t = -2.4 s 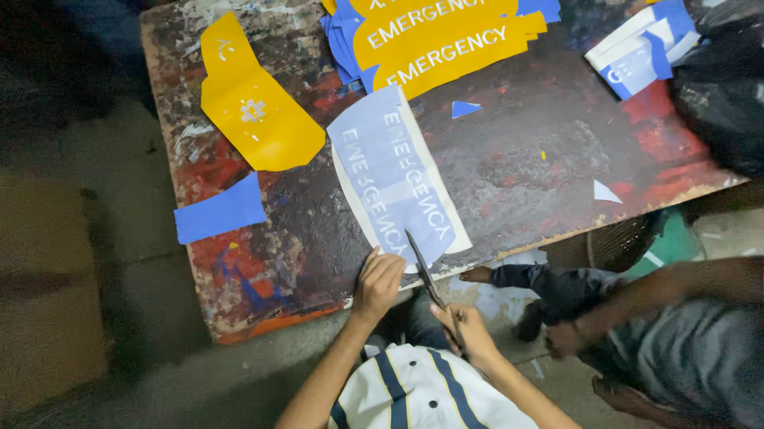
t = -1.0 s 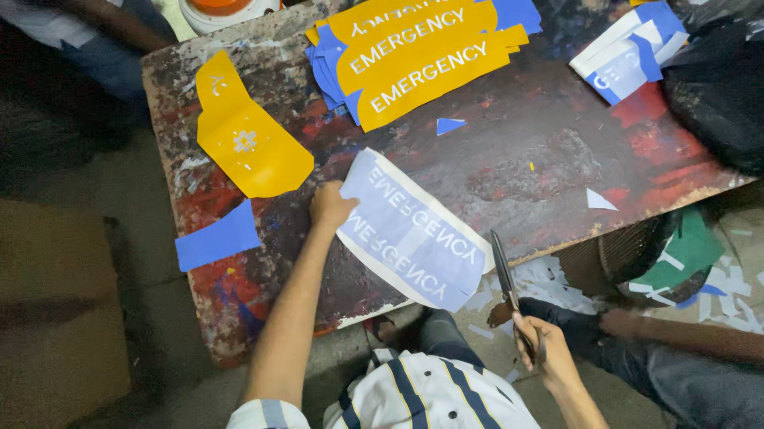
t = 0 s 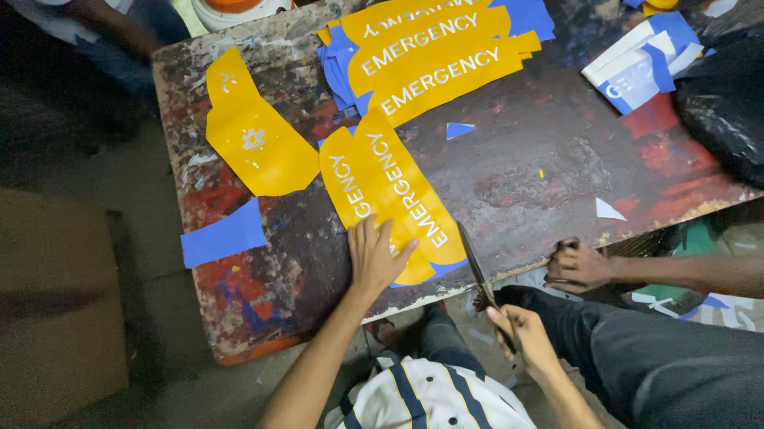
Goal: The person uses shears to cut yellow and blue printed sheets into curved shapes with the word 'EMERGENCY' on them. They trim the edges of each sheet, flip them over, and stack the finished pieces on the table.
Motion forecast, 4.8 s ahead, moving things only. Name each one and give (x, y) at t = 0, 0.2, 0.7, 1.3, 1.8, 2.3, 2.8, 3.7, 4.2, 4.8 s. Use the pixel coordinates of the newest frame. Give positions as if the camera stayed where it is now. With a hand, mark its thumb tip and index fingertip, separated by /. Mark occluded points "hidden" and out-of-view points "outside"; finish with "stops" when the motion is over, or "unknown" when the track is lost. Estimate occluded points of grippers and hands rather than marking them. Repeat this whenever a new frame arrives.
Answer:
metal shears: (486, 290) (472, 290) (454, 285) (455, 287) (465, 332) (439, 302) (437, 300) (427, 285) (426, 285) (413, 264)
left hand: (418, 247)/(393, 223) (420, 228)/(391, 201) (396, 232)/(395, 222) (383, 243)/(383, 227) stops
right hand: (492, 310)/(503, 332) (477, 310)/(489, 331) (458, 306)/(473, 324) (459, 307)/(473, 325) (479, 355)/(488, 379) (446, 321)/(457, 340) (440, 317)/(457, 339) (429, 300)/(445, 321) (425, 299)/(445, 317) (411, 272)/(428, 295)

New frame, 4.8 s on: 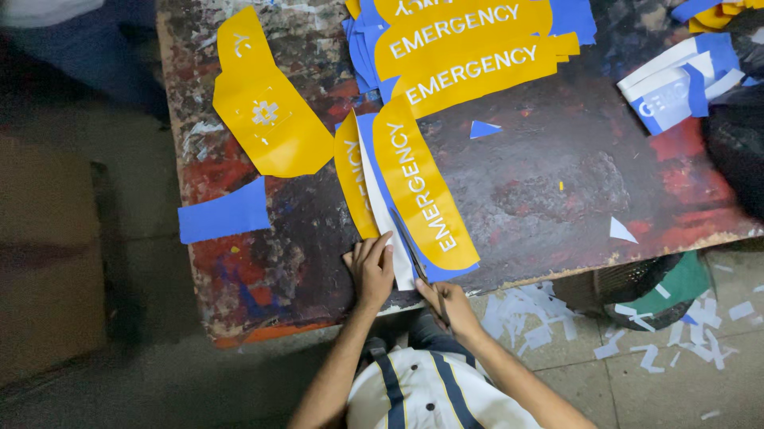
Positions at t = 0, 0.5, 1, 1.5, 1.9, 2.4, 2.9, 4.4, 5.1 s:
metal shears: (421, 274) (420, 265) (411, 246) (402, 227) (400, 226) (392, 211) (386, 195) (370, 167) (466, 190)
yellow EMERGENCY piece with wide blue border: (419, 188) (419, 186) (417, 183) (415, 179) (413, 178) (414, 176) (415, 176) (416, 177) (504, 192)
curved yellow EMERGENCY piece: (361, 198) (360, 197) (358, 197) (357, 197) (356, 197) (356, 197) (355, 196) (353, 197) (358, 225)
left hand: (392, 247)/(391, 233) (391, 246)/(391, 232) (389, 245)/(389, 231) (388, 244)/(389, 230) (387, 243)/(387, 229) (388, 243)/(387, 229) (387, 242)/(388, 229) (388, 243)/(389, 231) (354, 280)/(359, 261)
right hand: (419, 283)/(434, 308) (417, 278)/(435, 301) (410, 260)/(430, 281) (402, 240)/(419, 263) (400, 241)/(418, 261) (392, 223)/(407, 247) (385, 208)/(397, 233) (367, 176)/(379, 201) (460, 198)/(473, 220)

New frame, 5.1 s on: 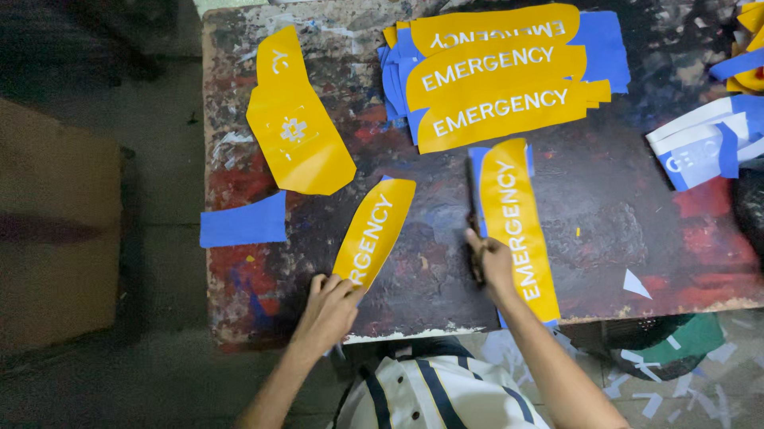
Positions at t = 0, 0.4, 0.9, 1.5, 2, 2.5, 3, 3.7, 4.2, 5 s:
metal shears: (475, 226) (521, 262) (520, 285) (496, 304) (477, 310) (460, 325) (447, 302) (476, 302) (514, 306) (494, 311)
yellow EMERGENCY piece with wide blue border: (513, 234) (556, 247) stops
curved yellow EMERGENCY piece: (364, 250) (360, 275) (381, 267) (378, 265) (369, 267) (367, 273) (364, 273) (365, 277) (389, 260) (395, 292)
left hand: (354, 306)/(361, 287) (387, 277)/(362, 249) (447, 277)/(430, 245) (456, 258)/(458, 248) (436, 260)/(426, 245) (433, 258)/(425, 253) (433, 260)/(426, 256) (435, 261)/(428, 254) (437, 330)/(442, 328) (414, 301)/(411, 254)
right hand: (468, 233)/(480, 257) (515, 278)/(523, 303) (515, 306)/(525, 331) (495, 325)/(509, 349) (476, 330)/(479, 351) (461, 344)/(464, 368) (443, 317)/(447, 344) (473, 323)/(476, 350) (511, 330)/(508, 355) (496, 334)/(498, 361)

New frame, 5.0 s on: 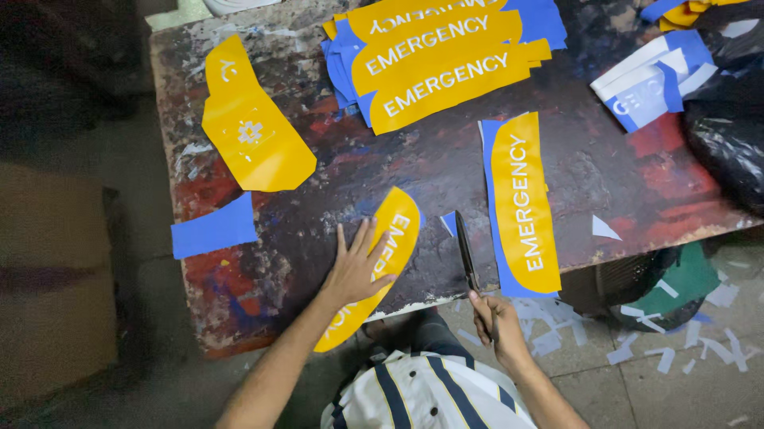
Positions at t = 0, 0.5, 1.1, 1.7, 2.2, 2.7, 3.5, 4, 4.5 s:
metal shears: (470, 272) (471, 286) (460, 290) (450, 297) (451, 312) (441, 287) (438, 277) (439, 273) (471, 269)
curved yellow EMERGENCY piece: (372, 269) (349, 272) (346, 270) (346, 281) (346, 285) (345, 285) (343, 283) (344, 281) (356, 276)
left hand: (391, 275)/(382, 231) (435, 260)/(421, 239) (427, 237)/(423, 238) (415, 225)/(408, 225) (410, 229)/(409, 227) (412, 231)/(412, 227) (411, 232)/(410, 229) (411, 228)/(406, 219) (376, 225)/(366, 219)
right hand: (474, 294)/(481, 319) (476, 309)/(484, 334) (468, 313)/(477, 338) (458, 316)/(467, 340) (456, 333)/(463, 358) (439, 299)/(449, 325) (437, 295)/(452, 316) (442, 292)/(454, 313) (477, 291)/(489, 314)

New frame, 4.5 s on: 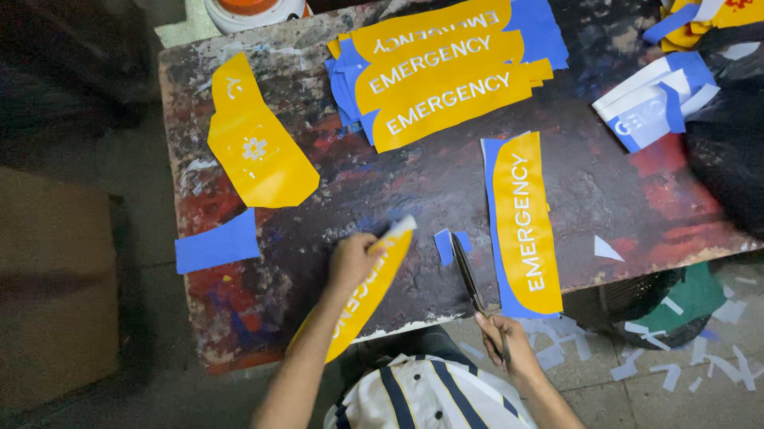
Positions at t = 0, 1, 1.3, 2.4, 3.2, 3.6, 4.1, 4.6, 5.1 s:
metal shears: (474, 293) (550, 284) (564, 292) (493, 310) (507, 312) (513, 311) (533, 314) (523, 314) (505, 321)
yellow EMERGENCY piece with wide blue border: (523, 224) (532, 224) (526, 226) (388, 228) (380, 209) (412, 232) (413, 230) (404, 225) (402, 224)
curved yellow EMERGENCY piece: (358, 296) (229, 131) stops
left hand: (379, 245)/(370, 239) (530, 173)/(536, 131) (510, 157)/(506, 145) (408, 300)/(388, 279) (414, 257)/(410, 256) (473, 257)/(463, 247) (499, 269)/(490, 253) (463, 293)/(452, 283) (470, 273)/(463, 253)
right hand: (479, 316)/(491, 340) (550, 316)/(549, 339) (567, 318)/(564, 341) (496, 335)/(501, 358) (509, 337)/(513, 361) (515, 336)/(517, 359) (531, 335)/(532, 360) (524, 337)/(526, 361) (510, 348)/(515, 373)

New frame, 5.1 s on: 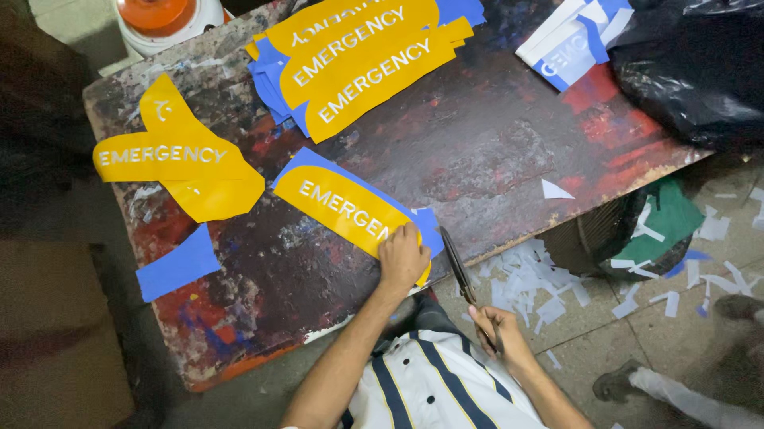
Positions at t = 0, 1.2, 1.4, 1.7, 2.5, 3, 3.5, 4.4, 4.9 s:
metal shears: (464, 285) (464, 315) (464, 316) (461, 319) (442, 306) (442, 305) (439, 293) (438, 309) (438, 312)
left hand: (423, 246)/(413, 228) (421, 263)/(415, 247) (415, 262)/(414, 245) (409, 261)/(411, 239) (409, 261)/(407, 239) (409, 262)/(407, 239) (407, 265)/(404, 240) (391, 258)/(379, 244) (388, 267)/(362, 235)
right hand: (472, 309)/(481, 332) (469, 336)/(487, 356) (470, 339)/(488, 360) (468, 342)/(483, 364) (444, 322)/(457, 344) (445, 323)/(462, 344) (439, 309)/(459, 330) (443, 327)/(461, 348) (440, 331)/(459, 350)

